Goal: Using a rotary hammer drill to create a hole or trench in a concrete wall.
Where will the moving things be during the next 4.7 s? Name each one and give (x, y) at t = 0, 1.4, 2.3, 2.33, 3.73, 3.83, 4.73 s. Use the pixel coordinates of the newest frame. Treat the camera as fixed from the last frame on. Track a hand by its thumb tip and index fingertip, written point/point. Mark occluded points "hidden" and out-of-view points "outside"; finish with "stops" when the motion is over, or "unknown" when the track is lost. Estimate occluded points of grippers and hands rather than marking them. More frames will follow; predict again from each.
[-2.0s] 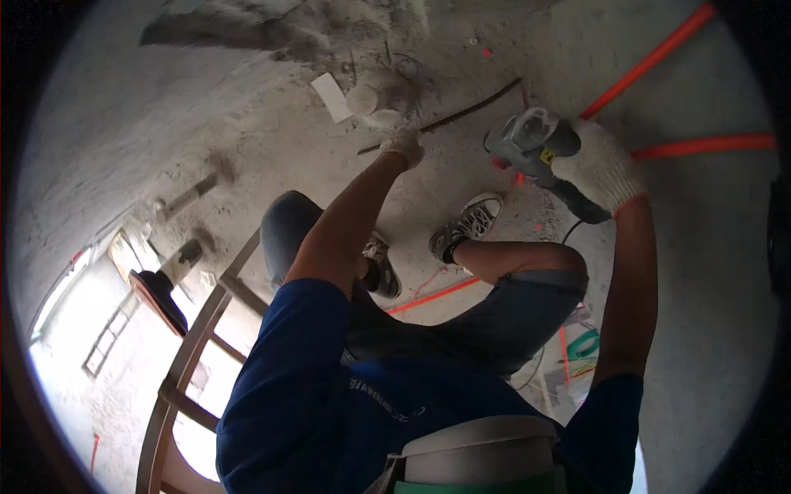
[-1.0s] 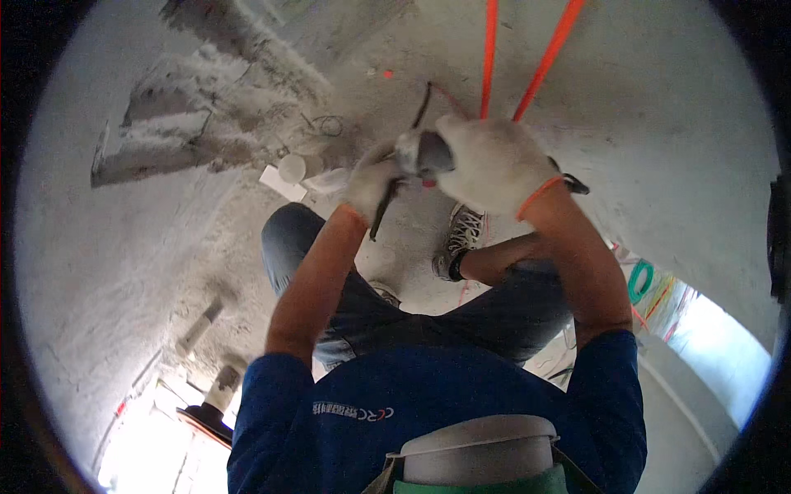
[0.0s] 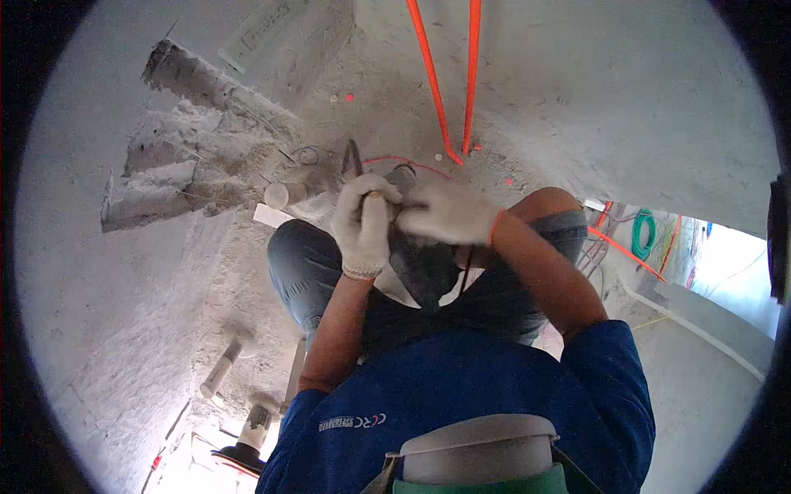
grey rotary hammer drill: (420, 253) (397, 197) (455, 207) (457, 209) (381, 203) (386, 203) (406, 221)
left hand: (376, 197)/(384, 190) (383, 102)/(382, 104) (441, 208)/(442, 205) (444, 211)/(445, 207) (351, 184)/(366, 179) (357, 185)/(372, 182) (375, 203)/(387, 198)
right hand: (405, 236)/(411, 210) (638, 290)/(643, 279) (451, 197)/(446, 190) (449, 206)/(444, 198) (394, 177)/(394, 185) (399, 177)/(398, 184) (408, 199)/(408, 203)

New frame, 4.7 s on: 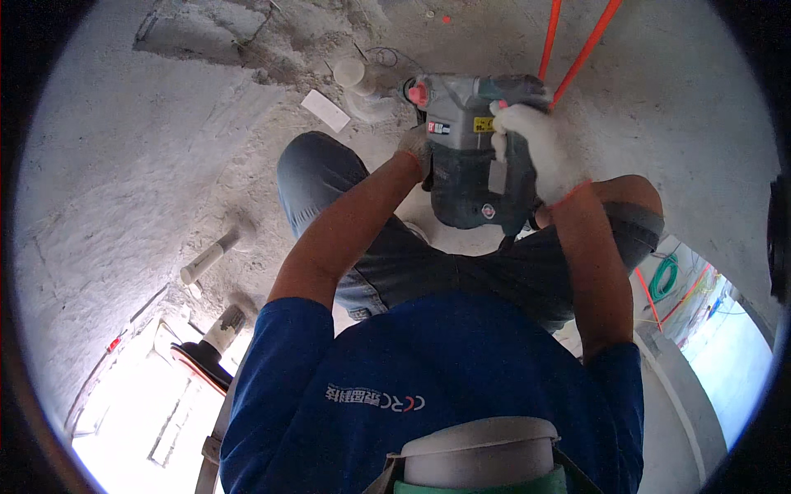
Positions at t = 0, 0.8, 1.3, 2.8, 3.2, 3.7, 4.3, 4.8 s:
grey rotary hammer drill: (472, 148) (454, 168) (457, 168) (448, 161) (466, 120) (497, 178) (488, 166) (475, 168)
left hand: (436, 123)/(450, 123) (435, 146)/(447, 138) (434, 160)/(441, 153) (416, 128)/(432, 125) (424, 87)/(437, 87) (451, 141)/(459, 145) (448, 136)/(451, 149) (438, 140)/(451, 144)
right hand: (503, 112)/(496, 119) (481, 173)/(479, 168) (476, 193)/(476, 176) (470, 194)/(473, 172) (503, 131)/(495, 119) (541, 198)/(534, 179) (532, 170)/(525, 171) (501, 176)/(504, 173)

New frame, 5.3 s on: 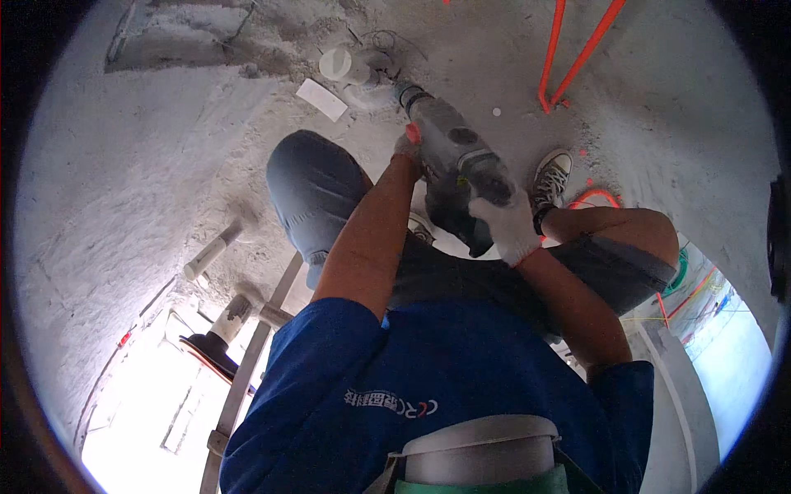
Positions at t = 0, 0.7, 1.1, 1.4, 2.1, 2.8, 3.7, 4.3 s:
grey rotary hammer drill: (455, 167) (496, 176) (485, 171) (473, 154) (475, 147) (500, 106) (496, 136) (516, 150)
left hand: (418, 125)/(433, 123) (474, 161)/(469, 147) (464, 151)/(463, 140) (450, 131)/(461, 130) (445, 127)/(448, 132) (463, 121)/(460, 123) (446, 147)/(444, 149) (477, 146)/(473, 145)
right hand: (474, 202)/(476, 182) (537, 198)/(530, 180) (522, 188)/(512, 168) (493, 159)/(487, 155) (507, 114)/(495, 116) (549, 53)/(534, 63) (548, 92)/(533, 99) (580, 122)/(565, 121)

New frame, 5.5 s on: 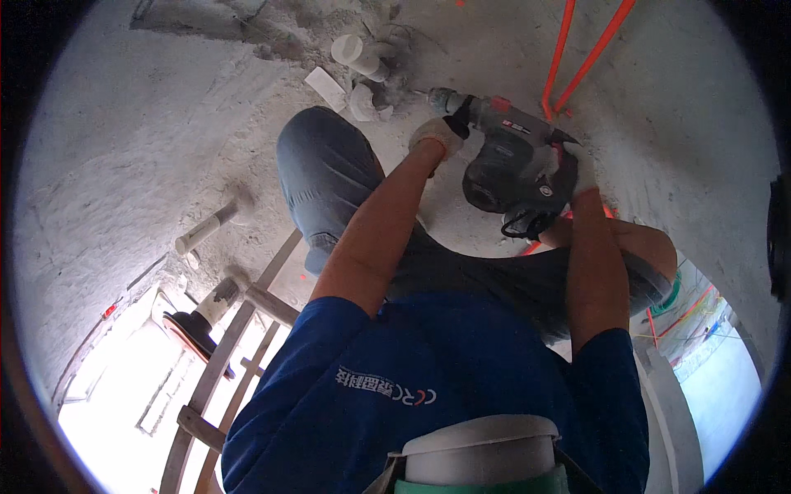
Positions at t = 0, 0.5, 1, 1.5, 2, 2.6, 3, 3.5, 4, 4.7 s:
grey rotary hammer drill: (513, 151) (526, 147) (515, 154) (505, 145) (492, 109) (515, 122) (496, 111) (454, 58) (441, 45) (435, 45)
left hand: (462, 138)/(448, 138) (476, 143)/(465, 135) (469, 155)/(461, 151) (463, 146)/(459, 150) (453, 104)/(454, 101) (483, 115)/(484, 104) (446, 115)/(453, 103) (346, 62)/(330, 54) (358, 47)/(340, 40) (350, 157)/(326, 135)
right hand: (566, 141)/(556, 141) (591, 136)/(578, 134) (580, 130)/(567, 130) (561, 108)/(549, 114) (559, 95)/(547, 96) (563, 106)/(557, 104) (529, 107)/(532, 103) (464, 28)/(478, 36) (442, 8)/(460, 18) (435, 4)/(458, 15)

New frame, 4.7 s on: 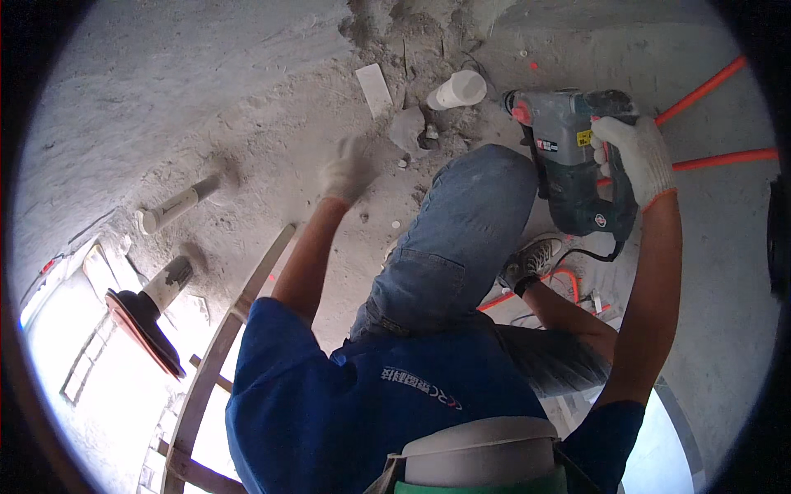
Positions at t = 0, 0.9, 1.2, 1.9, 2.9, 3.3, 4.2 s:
grey rotary hammer drill: (569, 148) (582, 154) (591, 159) (589, 157) (551, 196) (552, 186) (502, 161)
left hand: (375, 173)/(356, 140) (439, 151)/(444, 131) (468, 129)/(469, 111) (477, 108)/(475, 98) (508, 182)/(514, 183) (506, 175)/(507, 161) (450, 137)/(453, 136)
right hand: (595, 121)/(599, 136) (601, 128)/(602, 152) (607, 138)/(606, 157) (614, 143)/(612, 154) (613, 196)/(604, 192) (622, 201)/(612, 198) (573, 170)/(565, 169)

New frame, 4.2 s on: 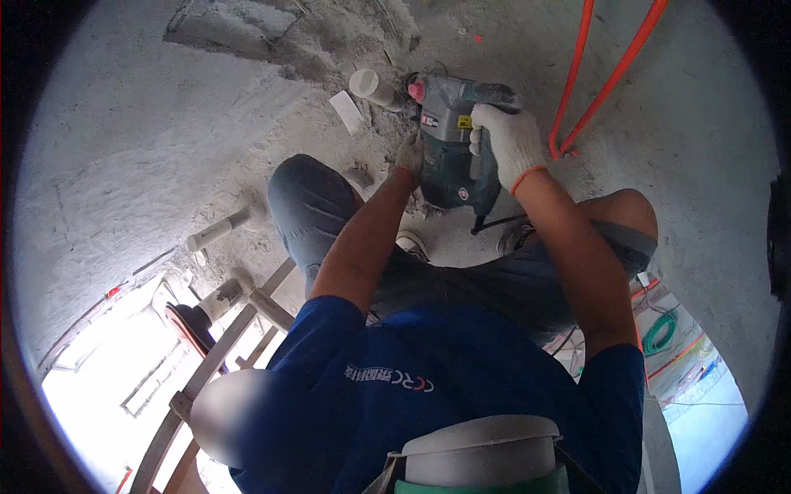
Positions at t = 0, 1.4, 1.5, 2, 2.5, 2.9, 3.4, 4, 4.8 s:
grey rotary hammer drill: (451, 136) (490, 154) (490, 155) (485, 151) (478, 145) (505, 158) (479, 152) (492, 169) (490, 147)
left hand: (418, 132)/(426, 131) (440, 157)/(432, 141) (443, 157)/(434, 140) (430, 149)/(430, 133) (429, 147)/(419, 136) (448, 164)/(443, 146) (439, 163)/(432, 150) (431, 163)/(431, 147) (436, 144)/(420, 137)
right hand: (477, 111)/(475, 114) (550, 144)/(541, 143) (552, 145)/(543, 145) (546, 153)/(538, 151) (543, 143)/(537, 143) (572, 152)/(560, 149) (549, 133)/(539, 132) (549, 174)/(541, 172) (546, 145)/(542, 145)

